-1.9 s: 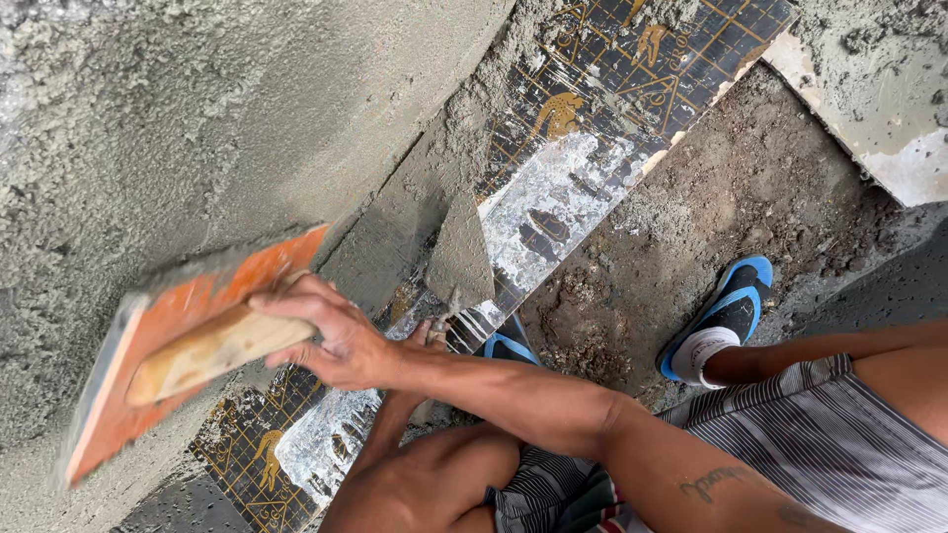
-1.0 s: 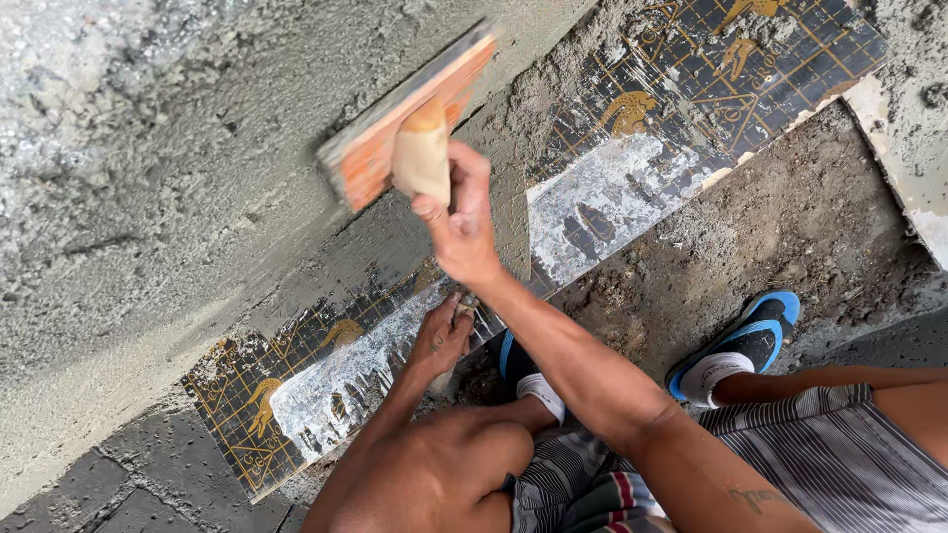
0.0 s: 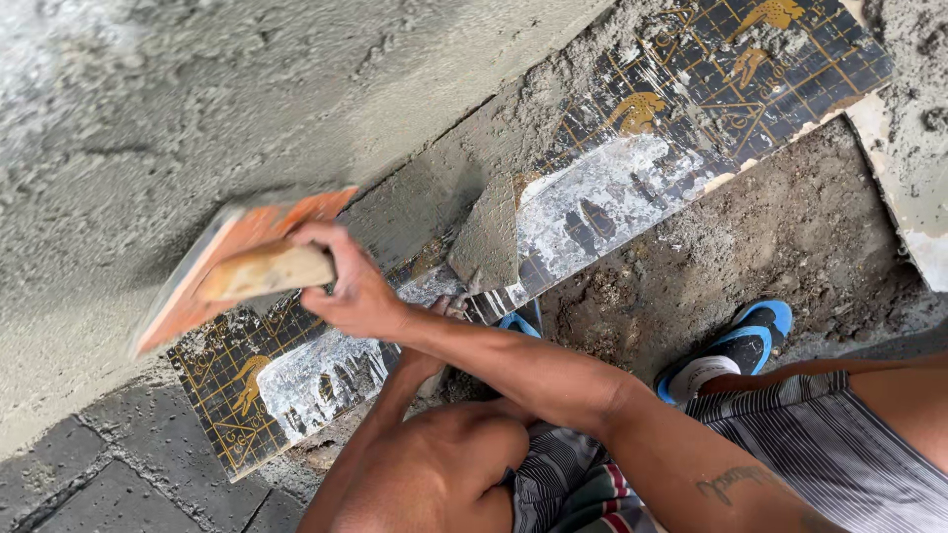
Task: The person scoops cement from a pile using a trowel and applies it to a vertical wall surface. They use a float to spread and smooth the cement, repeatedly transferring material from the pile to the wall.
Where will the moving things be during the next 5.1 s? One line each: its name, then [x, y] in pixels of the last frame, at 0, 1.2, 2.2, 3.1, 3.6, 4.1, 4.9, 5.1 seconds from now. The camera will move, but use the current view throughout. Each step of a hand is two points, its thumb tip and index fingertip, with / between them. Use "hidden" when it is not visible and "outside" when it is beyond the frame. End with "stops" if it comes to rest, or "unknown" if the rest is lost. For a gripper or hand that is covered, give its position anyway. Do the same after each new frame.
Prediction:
orange plastering float with cream handle: [241, 266] [815, 91] [832, 120] [904, 156] outside [942, 152] [741, 105] [715, 104]
pointed metal trowel: [486, 244] [518, 121] [652, 50] outside outside outside [741, 36] [699, 55]
left hand: [461, 315]/[457, 307] [489, 159]/[463, 161] [602, 127]/[589, 106] [823, 108]/[868, 56] [887, 67]/[876, 47] [915, 92]/[942, 51] [646, 151]/[654, 95] [610, 186]/[611, 127]
right hand: [313, 283]/[309, 234] [835, 120]/[871, 67] [840, 153]/[871, 100] [881, 135]/[861, 112] outside/[946, 157] [922, 147]/[898, 130] [737, 81]/[709, 75] [710, 87]/[681, 85]

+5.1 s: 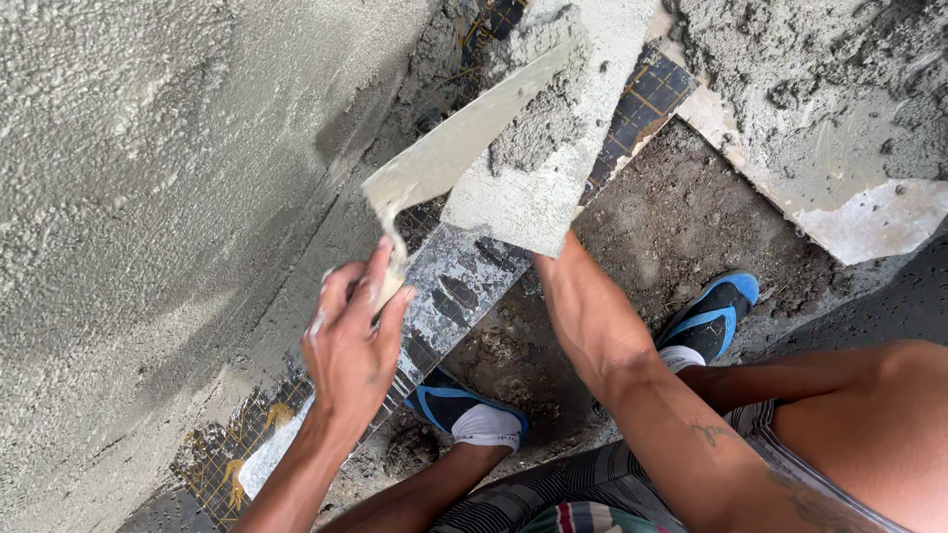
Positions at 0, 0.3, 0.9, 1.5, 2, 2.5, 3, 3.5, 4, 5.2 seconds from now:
orange plastering float with cream handle: [551, 133] [489, 72] [431, 62] [400, 48] [310, 34] [700, 138] [860, 129] [837, 131] [818, 103] [446, 48]
pointed metal trowel: [452, 148] [378, 284] [334, 290] [369, 297] [361, 294] [418, 234] outside outside [878, 13] [392, 267]
left hand: [405, 300]/[382, 250] [346, 409]/[325, 362] [313, 443]/[290, 403] [328, 440]/[313, 398] [322, 421]/[310, 381] [361, 345]/[355, 303] outside outside [701, 94]/[769, 41] [360, 403]/[348, 359]
right hand: [540, 118]/[510, 125] [517, 47]/[487, 56] [484, 9]/[463, 28] outside/[459, 9] [401, 7]/[392, 0] [756, 107]/[707, 84] [886, 144]/[842, 109] [885, 142]/[821, 117] [836, 82]/[782, 56] outside/[473, 4]

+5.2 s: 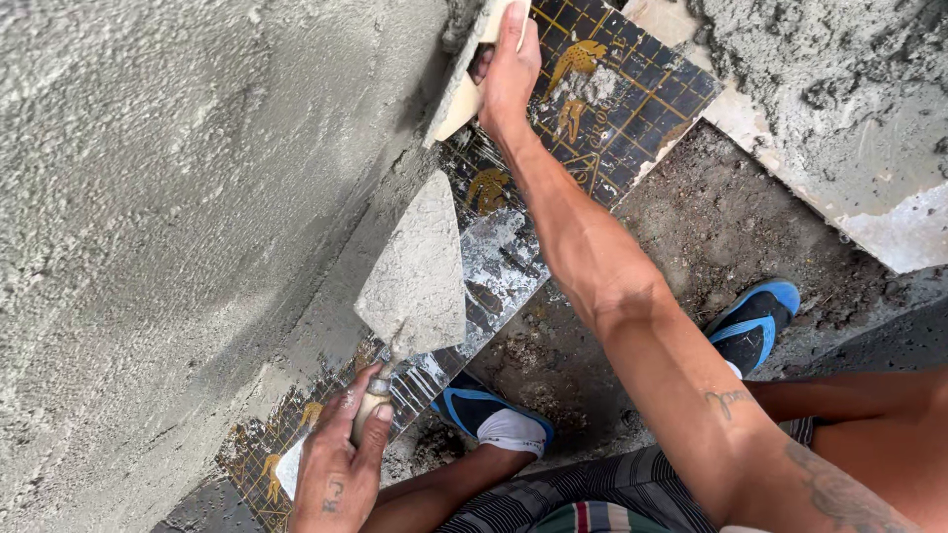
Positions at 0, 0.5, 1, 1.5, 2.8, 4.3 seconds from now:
orange plastering float with cream handle: [471, 62] [449, 52] [436, 49] [384, 46] [388, 55] outside
pointed metal trowel: [418, 274] [427, 285] [442, 284] [448, 290] [464, 305] [883, 20]
left hand: [385, 404]/[374, 362] [391, 409]/[380, 361] [398, 406]/[390, 357] [404, 403]/[397, 356] [417, 408]/[411, 359] [816, 53]/[802, 43]
right hand: [520, 1]/[497, 19] outside/[498, 14] outside/[493, 11] outside outside/[467, 4] outside

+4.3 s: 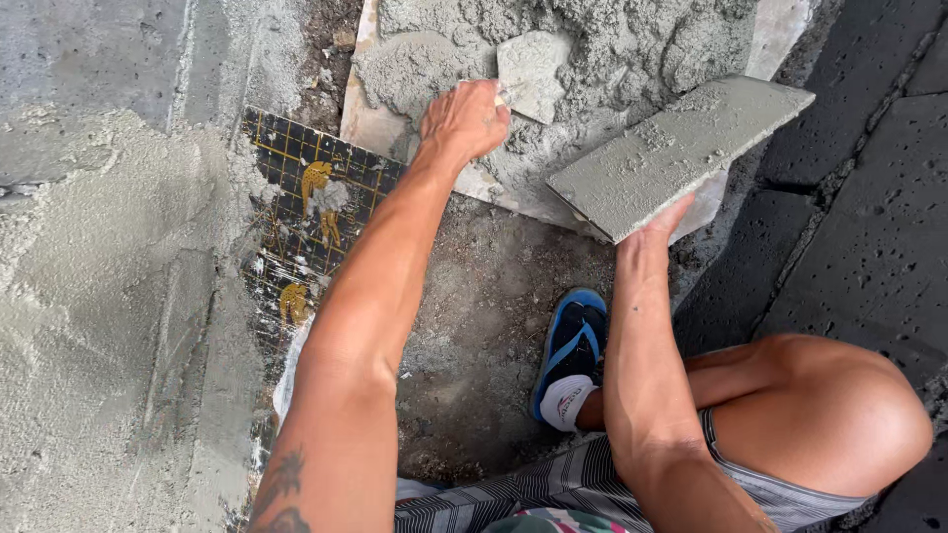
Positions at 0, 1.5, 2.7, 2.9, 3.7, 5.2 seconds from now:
orange plastering float with cream handle: [677, 152] [453, 154] [184, 203] [157, 212] [139, 278] [609, 159]
pointed metal trowel: [533, 74] [277, 257] [240, 405] [234, 410] [248, 415] [511, 50]
left hand: [498, 112]/[493, 104] [270, 368]/[259, 335] [217, 522]/[216, 485] [213, 523]/[212, 488] [217, 526]/[218, 486] [469, 98]/[475, 61]
right hand: [714, 161]/[670, 125] [436, 151]/[404, 152] [217, 135]/[218, 144] [199, 143]/[200, 150] [193, 233]/[173, 210] [621, 154]/[579, 142]

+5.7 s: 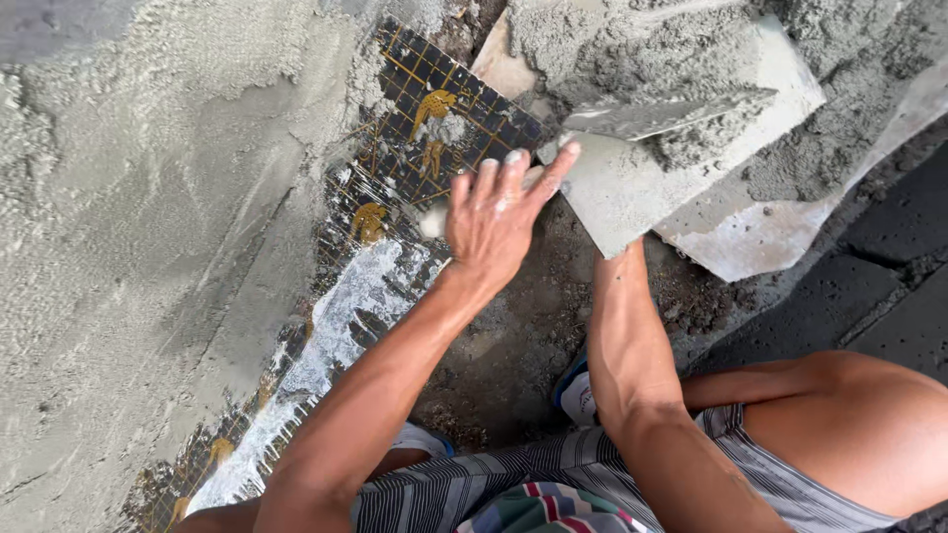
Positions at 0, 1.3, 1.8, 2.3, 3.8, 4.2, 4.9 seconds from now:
orange plastering float with cream handle: [689, 145] [241, 85] [144, 90] outside [219, 83] [25, 136] [337, 138]
pointed metal trowel: [659, 116] [289, 300] [291, 301] [296, 305] [296, 320] [304, 315] [309, 276]
left hand: [511, 190]/[565, 151] [250, 402]/[254, 349] [250, 400]/[255, 349] [254, 400]/[260, 348] [252, 410]/[260, 367] [258, 399]/[270, 354] [276, 350]/[279, 312]
right hand: [647, 119]/[606, 102] outside/[310, 12] outside/[246, 7] [77, 8]/[104, 48] [293, 2]/[285, 12] outside/[109, 50] [387, 147]/[372, 114]

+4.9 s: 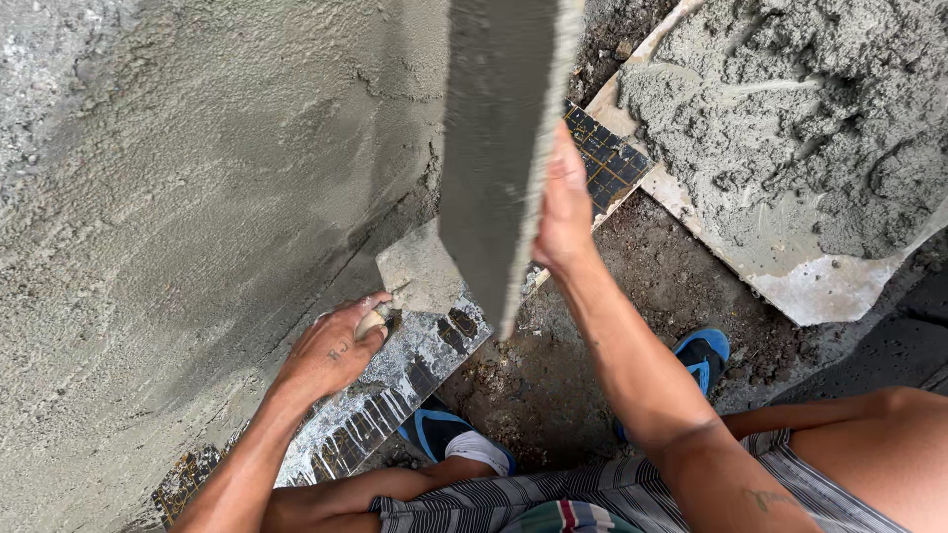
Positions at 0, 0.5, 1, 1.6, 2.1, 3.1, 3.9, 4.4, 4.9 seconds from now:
orange plastering float with cream handle: [507, 141] [768, 238] [770, 262] [788, 255] [785, 180] [404, 36] [231, 78] [452, 115] hidden
pointed metal trowel: [419, 269] [621, 141] [733, 127] [791, 156] [793, 132] [441, 247] [488, 222] [461, 261] [459, 268]
left hand: [382, 331]/[385, 299] [568, 174]/[545, 166] [681, 138]/[658, 129] [728, 189]/[722, 176] [670, 214]/[686, 183] [414, 321]/[402, 302] [431, 313]/[421, 289] [422, 322]/[413, 300] [418, 334]/[410, 311]
right hand: [556, 149]/[532, 128] [819, 246]/[775, 220] [831, 270]/[782, 245] [832, 252]/[790, 224] [766, 168]/[722, 156] outside [281, 33]/outside [497, 87]/[496, 63] unknown

